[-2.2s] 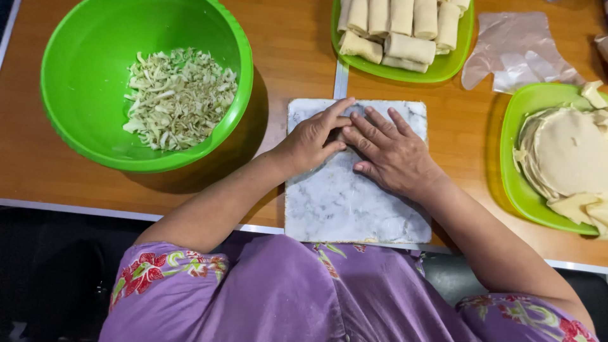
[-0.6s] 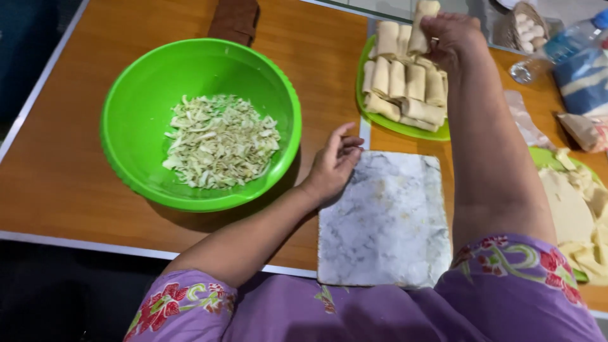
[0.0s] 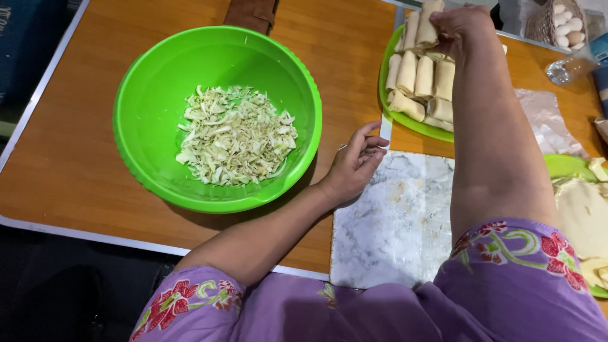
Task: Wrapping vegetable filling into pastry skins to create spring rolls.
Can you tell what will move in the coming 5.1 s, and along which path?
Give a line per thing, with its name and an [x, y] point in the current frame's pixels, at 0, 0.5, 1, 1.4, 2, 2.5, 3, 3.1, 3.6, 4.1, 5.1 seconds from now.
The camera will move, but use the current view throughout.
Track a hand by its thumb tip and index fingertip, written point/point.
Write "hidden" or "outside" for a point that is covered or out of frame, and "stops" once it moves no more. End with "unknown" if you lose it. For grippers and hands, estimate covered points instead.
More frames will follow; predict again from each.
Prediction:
large torn pastry skin: outside outside outside outside outside outside outside outside outside [473, 199] [395, 209]
small pastry skin scrap: hidden hidden hidden hidden hidden hidden hidden hidden [555, 263] [516, 252] [516, 252]
left hand: [381, 154]/[379, 124] [380, 153]/[378, 123] [373, 157]/[373, 129] [379, 190]/[396, 171] [523, 237]/[552, 229] [511, 253]/[545, 246] [521, 253]/[557, 248] [529, 252]/[561, 242] [547, 241]/[556, 208] [443, 194]/[447, 198] [369, 205]/[382, 185]
right hand: [433, 11]/[434, 16] [433, 22]/[447, 13] [473, 45]/[473, 38] [494, 201]/[491, 190] outside outside outside outside outside [512, 174]/[517, 157] [412, 203]/[417, 184]

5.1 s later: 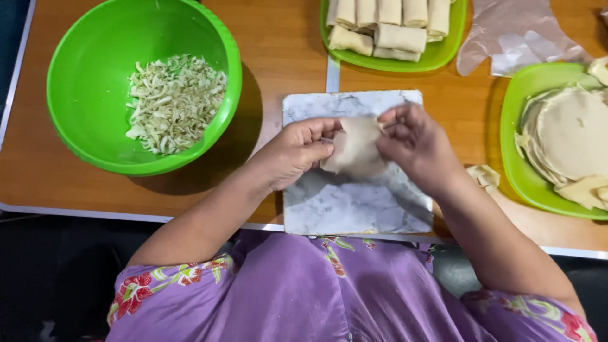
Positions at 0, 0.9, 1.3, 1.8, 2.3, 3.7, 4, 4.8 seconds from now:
large torn pastry skin: [355, 149] [343, 173] [341, 173] [337, 171] [359, 152] [339, 149] [346, 160] [355, 152]
left hand: [333, 150]/[348, 128] [365, 141]/[359, 123] [379, 131]/[370, 100] [326, 118]/[328, 114] [322, 130]/[320, 116] [320, 179]/[319, 167] [320, 166]/[329, 140] [326, 164]/[332, 156]
right hand: [379, 142]/[383, 122] [377, 131]/[382, 105] [376, 119]/[382, 114] [347, 162]/[366, 152] [368, 136]/[371, 131] [345, 161]/[346, 152] [382, 178]/[360, 180] [371, 167]/[378, 165]

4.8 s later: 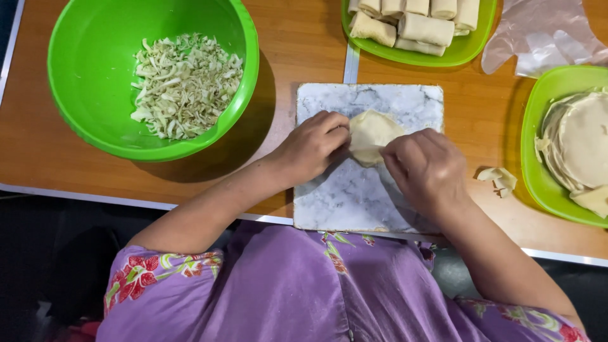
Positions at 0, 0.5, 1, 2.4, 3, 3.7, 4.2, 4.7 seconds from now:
large torn pastry skin: [372, 138] [367, 145] [362, 142] [364, 161] [368, 161] [368, 160] [367, 166] [370, 174]
left hand: [339, 150]/[346, 141] [346, 148]/[337, 133] [348, 122]/[343, 120] [336, 146]/[327, 137] [336, 152]/[343, 125] [331, 152]/[336, 142] [349, 153]/[345, 144] [349, 150]/[346, 147]
right hand: [386, 155]/[394, 153] [397, 128]/[401, 113] [389, 116]/[392, 113] [355, 118]/[350, 110] [363, 116]/[352, 96] [371, 113]/[368, 105] [367, 136]/[368, 127] [367, 147]/[367, 138]

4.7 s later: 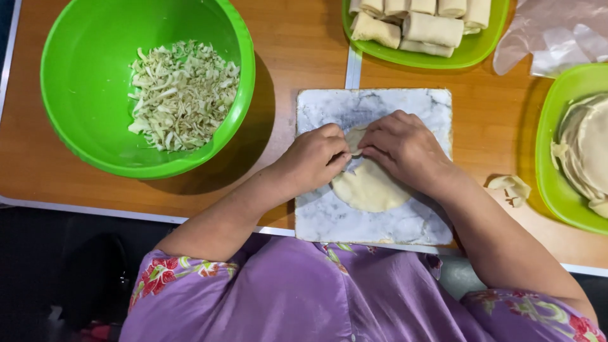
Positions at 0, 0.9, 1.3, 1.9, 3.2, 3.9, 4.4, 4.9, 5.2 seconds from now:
folded piece of pastry skin: [600, 208] [600, 208] [600, 208] [600, 208] outside [403, 141] [386, 133] [389, 147] [387, 147]
left hand: [348, 159]/[345, 155] [350, 173]/[348, 165] [352, 157]/[359, 143] [351, 145]/[357, 126] [347, 134]/[356, 113] [399, 158]/[410, 131] [387, 130]/[391, 123] [391, 133]/[389, 133] [384, 128]/[383, 122]
right hand: [365, 155]/[365, 146] [391, 142]/[388, 133] [395, 128]/[399, 122] outside outside [415, 147]/[414, 136] [404, 130]/[417, 119] [407, 151]/[418, 139] [400, 152]/[407, 144]

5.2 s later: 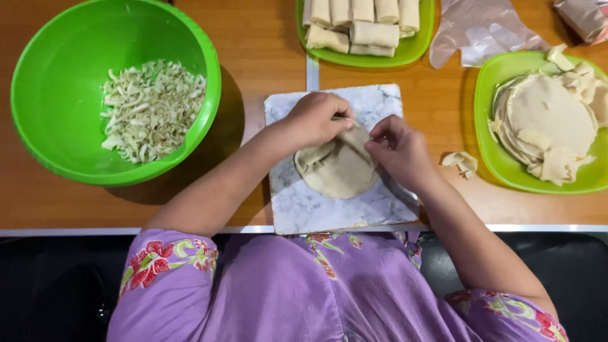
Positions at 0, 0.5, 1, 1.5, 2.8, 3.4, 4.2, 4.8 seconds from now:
folded piece of pastry skin: [355, 141] [356, 141] [365, 145] [357, 140] [340, 131] stops
small pastry skin scrap: [460, 163] [460, 163] [460, 163] [460, 163] [462, 143] [343, 142] [345, 151] [332, 158]
left hand: [351, 125]/[349, 120] [349, 124]/[348, 118] [361, 148]/[360, 140] [349, 127]/[346, 117] [343, 118]/[352, 107] [338, 136]/[338, 131] [328, 150]/[329, 150] [327, 166]/[320, 158]
right hand: [368, 145]/[374, 137] [373, 139]/[377, 130] [375, 153]/[380, 145] [369, 140]/[372, 127] [465, 143]/[476, 142] [350, 141]/[345, 131] [359, 147]/[352, 123] [345, 149]/[344, 128]

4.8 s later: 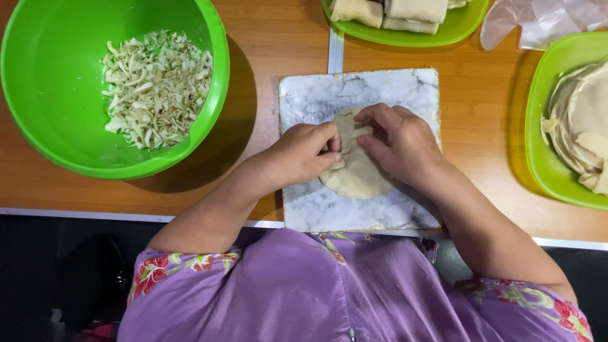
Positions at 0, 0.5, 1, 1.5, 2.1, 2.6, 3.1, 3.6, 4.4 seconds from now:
large torn pastry skin: [359, 176] [359, 176] [359, 176] [359, 176] [366, 167] [369, 162] [375, 164] [376, 170] [362, 159]
small pastry skin scrap: [346, 148] [346, 149] [337, 153] [351, 144] [352, 139] stops
left hand: [340, 158]/[333, 148] [341, 159]/[333, 150] [332, 158]/[328, 147] [335, 163]/[339, 156] [358, 178]/[367, 165] [365, 201]/[369, 194] [374, 198]/[376, 185] [374, 185]/[389, 154] [343, 145]/[350, 103]
right hand: [362, 140]/[362, 116] [361, 143]/[359, 134] [349, 156]/[349, 145] [366, 144]/[364, 136] [390, 166]/[396, 155] [403, 167]/[398, 160] [411, 161]/[404, 154] [402, 157]/[400, 150] [359, 124]/[356, 119]

